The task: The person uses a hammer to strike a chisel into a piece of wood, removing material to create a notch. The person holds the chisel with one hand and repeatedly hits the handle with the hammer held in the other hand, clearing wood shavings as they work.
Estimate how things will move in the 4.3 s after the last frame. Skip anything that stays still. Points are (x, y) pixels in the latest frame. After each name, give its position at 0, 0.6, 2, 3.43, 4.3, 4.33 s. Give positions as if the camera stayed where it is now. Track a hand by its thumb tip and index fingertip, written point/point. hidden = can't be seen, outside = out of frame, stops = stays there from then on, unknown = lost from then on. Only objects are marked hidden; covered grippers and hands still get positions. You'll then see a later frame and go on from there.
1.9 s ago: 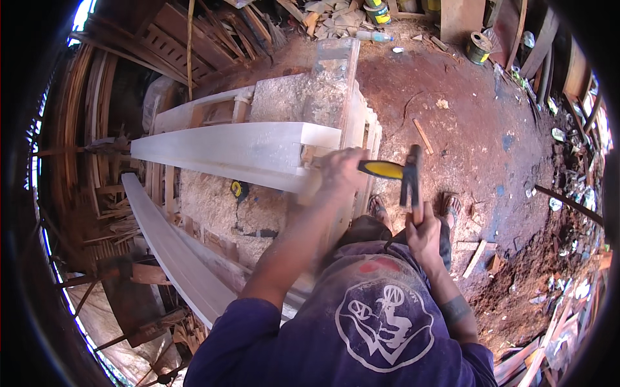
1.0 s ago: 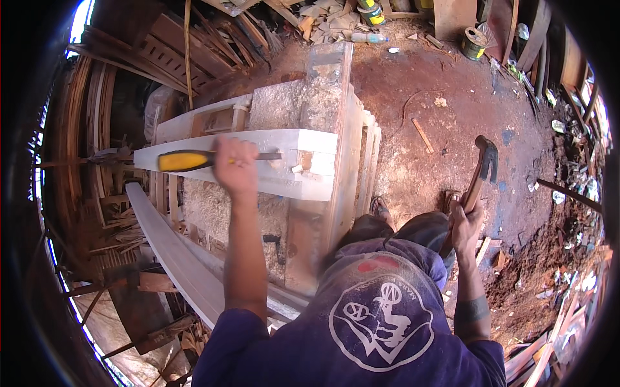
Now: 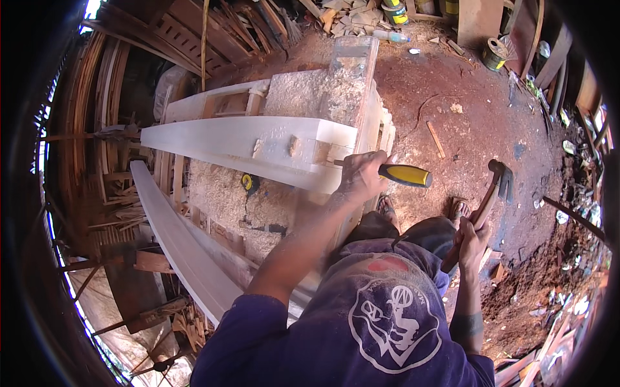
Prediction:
claw hammer with wooden handle: (487, 203) (490, 203) (487, 224) (505, 186) (312, 64) (298, 66)
chisel with yellow and black handle: (389, 172) (390, 176) (391, 168) (216, 144) (285, 139) (288, 138)
left hand: (390, 165)/(383, 164) (383, 177)/(384, 165) (383, 170)/(385, 159) (229, 125)/(240, 146) (307, 129)/(300, 149) (308, 129)/(300, 149)
right hand: (465, 217)/(469, 221) (467, 218)/(470, 221) (448, 233)/(450, 231) (481, 203)/(484, 207) (375, 103)/(375, 86) (366, 102)/(364, 82)

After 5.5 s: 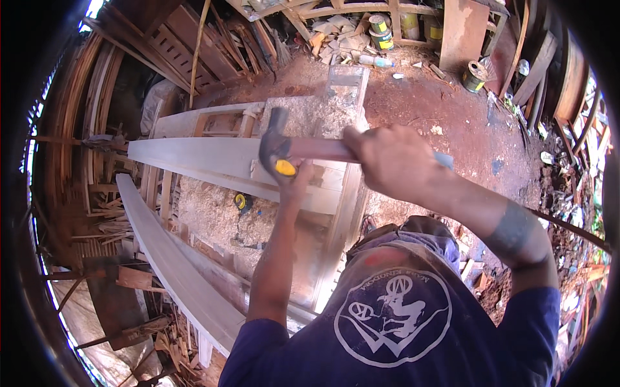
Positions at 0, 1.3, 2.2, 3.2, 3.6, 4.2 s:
claw hammer with wooden handle: (315, 149) (289, 66) (272, 113) (382, 101) (237, 114) (328, 154)
left hand: (307, 161)/(307, 170) (310, 162)/(303, 180) (305, 168)/(304, 173) (302, 150)/(296, 166) (300, 155)/(299, 163) (303, 167)/(296, 160)
right hand: (374, 155)/(366, 142) (374, 104)/(369, 83) (346, 127)/(324, 101) (413, 139)/(416, 130) (356, 136)/(341, 104) (379, 160)/(366, 144)

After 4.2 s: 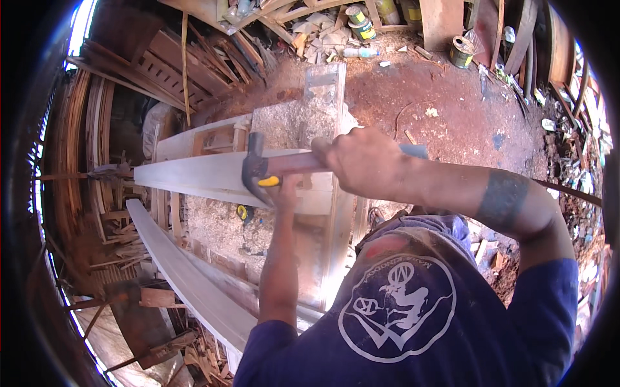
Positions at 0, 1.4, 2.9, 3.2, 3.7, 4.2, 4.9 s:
claw hammer with wooden handle: (295, 164) (313, 134) (286, 158) (299, 159) (324, 171) (343, 155) (408, 132)
chisel with yellow and black handle: (271, 181) (284, 173) (281, 186) (279, 186) (277, 185) (275, 184) (311, 232)
left hand: (291, 174)/(283, 169) (304, 165)/(299, 177) (300, 177)/(297, 169) (294, 173)/(292, 165) (299, 170)/(295, 163) (299, 169)/(295, 171) (316, 203)/(314, 208)
right hand: (346, 162)/(331, 148) (366, 156)/(370, 143) (366, 173)/(363, 151) (369, 177)/(365, 159) (374, 179)/(366, 160) (384, 167)/(375, 153) (421, 167)/(420, 156)

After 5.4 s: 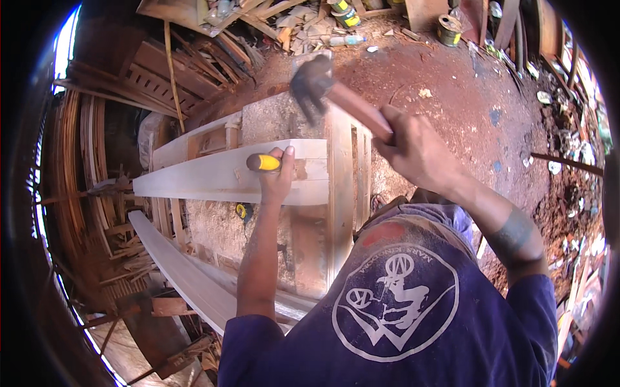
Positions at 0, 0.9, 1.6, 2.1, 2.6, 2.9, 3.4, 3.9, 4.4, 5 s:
claw hammer with wooden handle: (349, 103) (263, 145) (284, 114) (317, 115) (290, 132) (289, 128) (255, 109) (336, 149) (349, 123) (385, 106)
chisel with yellow and black handle: (268, 163) hidden (266, 167) (260, 163) (270, 171) (266, 165) (265, 164) (273, 162) (280, 160) (281, 193)
left hand: (291, 151)/(287, 168) (289, 159)/(280, 145) (290, 159)/(286, 160) (284, 151)/(282, 158) (288, 158)/(279, 147) (286, 159)/(281, 146) (292, 152)/(291, 158) (295, 147)/(290, 150) (300, 161)/(296, 167) (303, 172)/(298, 180)
right hand: (388, 139)/(383, 130) (359, 151)/(350, 135) (355, 129)/(356, 116) (379, 145)/(376, 126) (373, 154)/(364, 134) (368, 150)/(360, 129) (359, 140)/(349, 114) (378, 153)/(364, 132) (397, 155)/(388, 143) (410, 140)/(410, 134)

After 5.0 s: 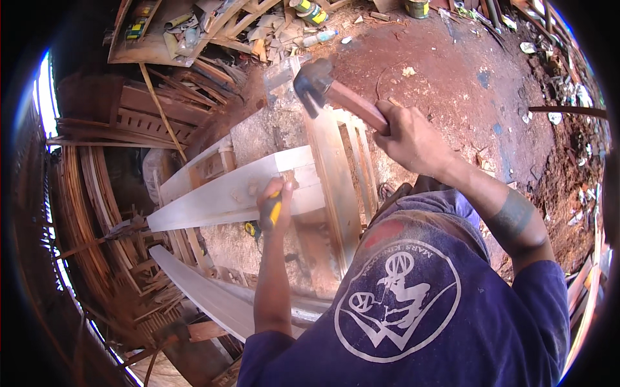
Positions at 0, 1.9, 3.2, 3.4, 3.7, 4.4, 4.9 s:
claw hammer with wooden handle: (351, 102) (241, 211) (285, 155) (172, 189) (243, 173) (405, 95) (473, 133)
chisel with yellow and black handle: (275, 208) hidden (261, 185) (260, 188) (257, 192) (320, 222) (368, 159)
left hand: (291, 184)/(288, 191) (269, 176)/(264, 173) (278, 168)/(272, 160) (278, 175)/(269, 166) (281, 175)/(278, 171) (330, 202)/(320, 205) (370, 163)/(362, 156)
right hand: (385, 130)/(384, 123) (304, 174)/(282, 161) (317, 154)/(300, 138) (271, 166)/(258, 147) (309, 160)/(297, 145) (416, 129)/(416, 120) (462, 154)/(470, 156)

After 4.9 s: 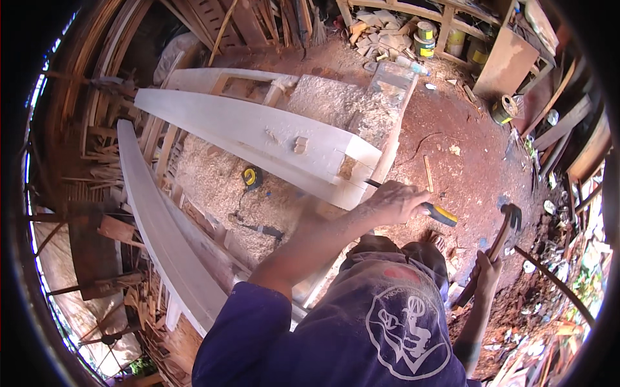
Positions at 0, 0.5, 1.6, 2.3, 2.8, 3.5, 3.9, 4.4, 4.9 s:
claw hammer with wooden handle: (498, 244) (485, 252) (499, 268) (431, 229) (476, 253) (476, 268) (490, 274) (437, 237) (480, 253)
chisel with yellow and black handle: (424, 206) (418, 201) (414, 193) (400, 198) (412, 217) (414, 199) (414, 196) (409, 192) (410, 173)
left hand: (424, 211)/(421, 201) (418, 211)/(417, 197) (401, 193)/(405, 186) (387, 192)/(389, 188) (405, 213)/(408, 202) (400, 199)/(406, 193) (399, 195)/(403, 190) (393, 191)/(396, 185) (401, 168)/(398, 170)
right hand: (481, 251)/(484, 257) (468, 261)/(471, 267) (472, 258)/(469, 262) (424, 248)/(426, 246) (457, 259)/(459, 263) (454, 263)/(454, 267) (469, 266)/(466, 268) (428, 254)/(429, 257) (461, 259)/(462, 263)

